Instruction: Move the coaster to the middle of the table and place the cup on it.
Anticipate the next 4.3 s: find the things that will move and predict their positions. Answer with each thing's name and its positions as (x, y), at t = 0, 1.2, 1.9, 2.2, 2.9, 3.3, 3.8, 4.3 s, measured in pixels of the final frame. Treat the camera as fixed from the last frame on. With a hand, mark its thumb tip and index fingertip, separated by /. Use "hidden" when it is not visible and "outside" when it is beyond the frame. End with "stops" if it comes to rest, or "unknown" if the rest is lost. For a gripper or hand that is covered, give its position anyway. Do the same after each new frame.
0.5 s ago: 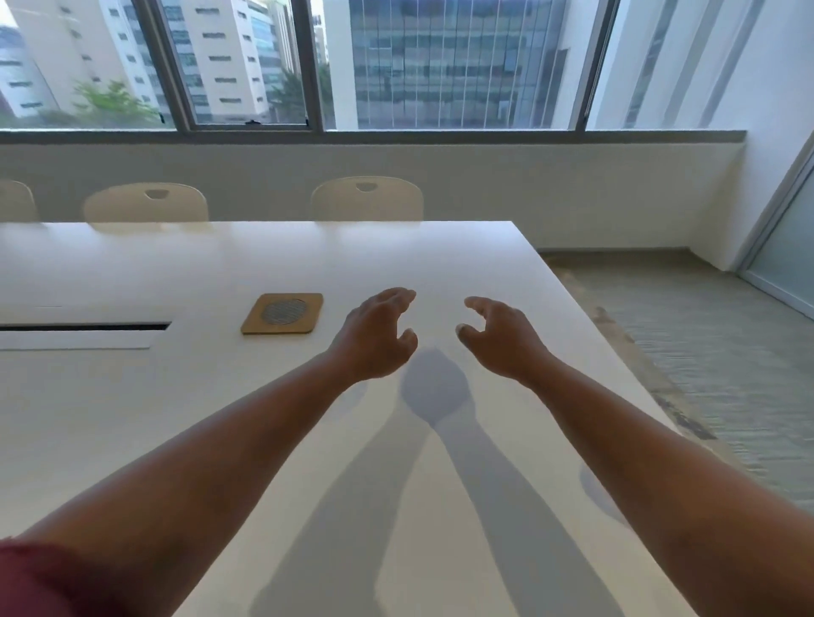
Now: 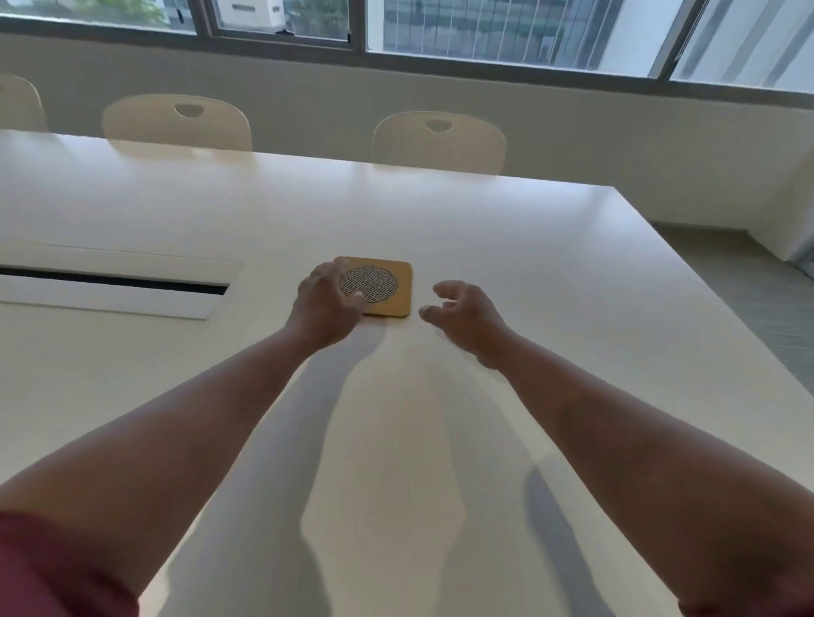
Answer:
square wooden coaster with mesh center: (370, 286) (469, 356) (583, 573) outside outside outside (582, 609) (578, 612)
left hand: (357, 297)/(344, 269) (402, 368)/(426, 370) (498, 601)/(539, 601) outside outside outside outside outside/(549, 591)
right hand: (419, 311)/(435, 292) (538, 390)/(531, 381) outside/(678, 607) outside outside outside outside outside

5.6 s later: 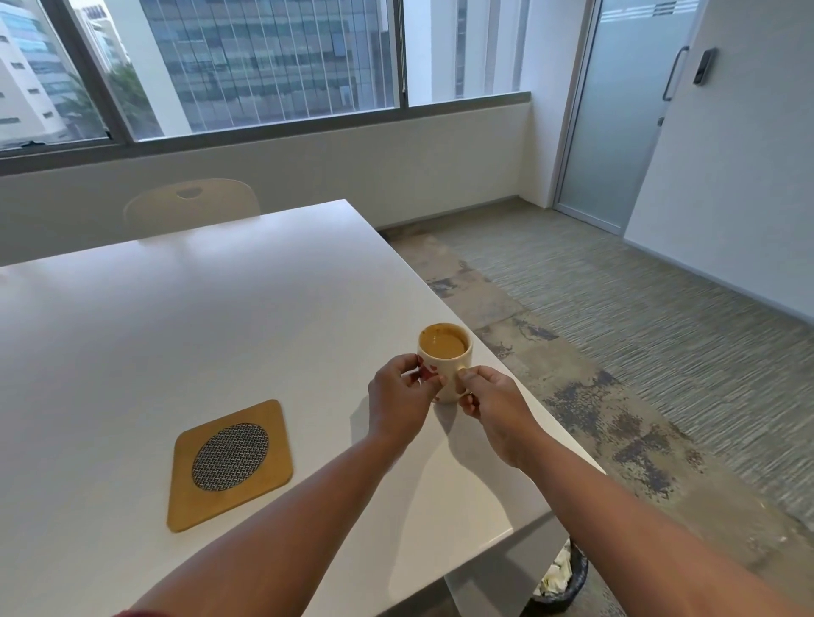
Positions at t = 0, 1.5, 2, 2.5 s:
white mug with red hearts: (445, 361) (198, 435) (199, 434) (206, 434)
left hand: (439, 380)/(429, 362) (186, 466)/(179, 438) (189, 461)/(182, 435) (159, 446)/(164, 420)
right hand: (460, 375)/(456, 386) (194, 462)/(176, 480) (201, 457)/(180, 477) (257, 400)/(246, 419)

